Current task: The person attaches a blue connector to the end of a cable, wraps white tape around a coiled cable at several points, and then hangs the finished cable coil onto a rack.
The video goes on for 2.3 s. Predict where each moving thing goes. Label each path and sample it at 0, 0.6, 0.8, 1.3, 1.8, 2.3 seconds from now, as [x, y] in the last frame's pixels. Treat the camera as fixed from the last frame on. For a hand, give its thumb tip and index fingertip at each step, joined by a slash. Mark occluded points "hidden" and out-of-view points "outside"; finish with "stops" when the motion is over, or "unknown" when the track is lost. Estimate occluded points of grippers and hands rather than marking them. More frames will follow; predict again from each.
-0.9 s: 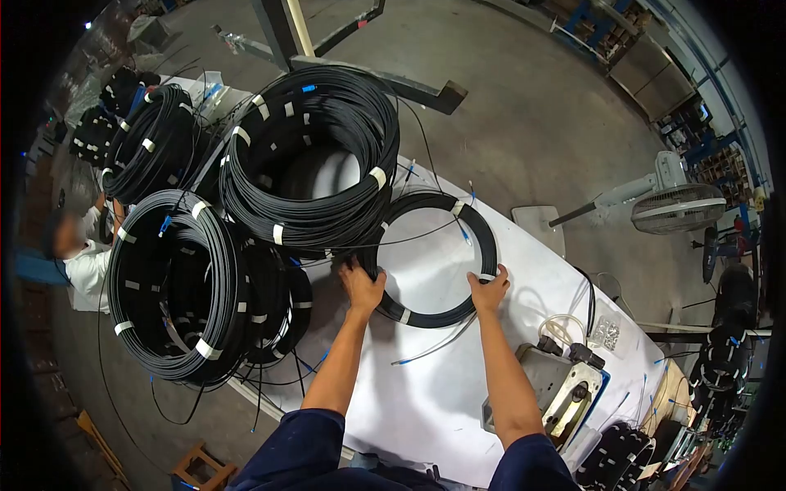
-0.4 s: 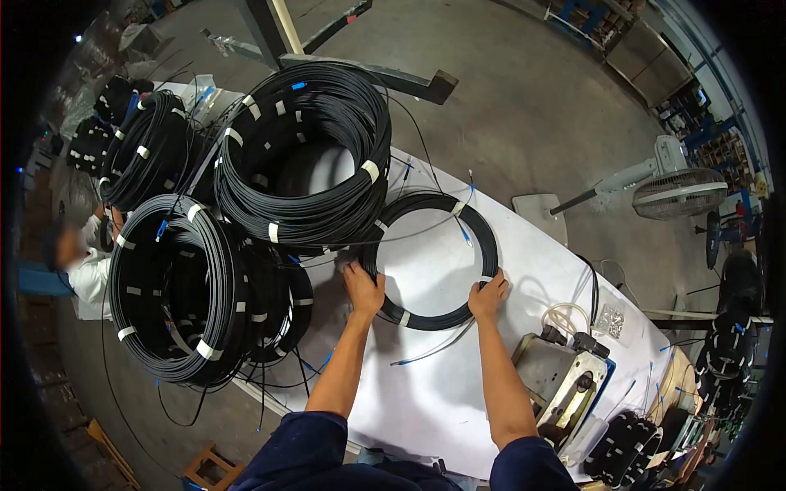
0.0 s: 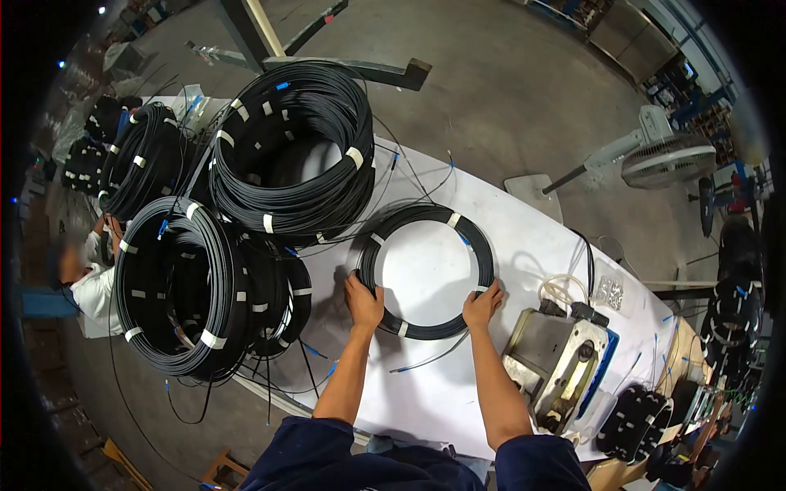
black cable coil with white tape bands: [426, 271] [420, 335] [419, 354] [422, 389] [440, 403] [444, 439]
left hand: [378, 288]/[355, 272] [371, 354]/[347, 339] [371, 366]/[348, 351] [371, 371]/[367, 354] [410, 362]/[422, 344] [470, 407]/[480, 393]
right hand: [473, 294]/[496, 277] [466, 352]/[492, 337] [462, 372]/[488, 360] [435, 427]/[459, 426] [474, 416]/[494, 413] [488, 441]/[503, 433]

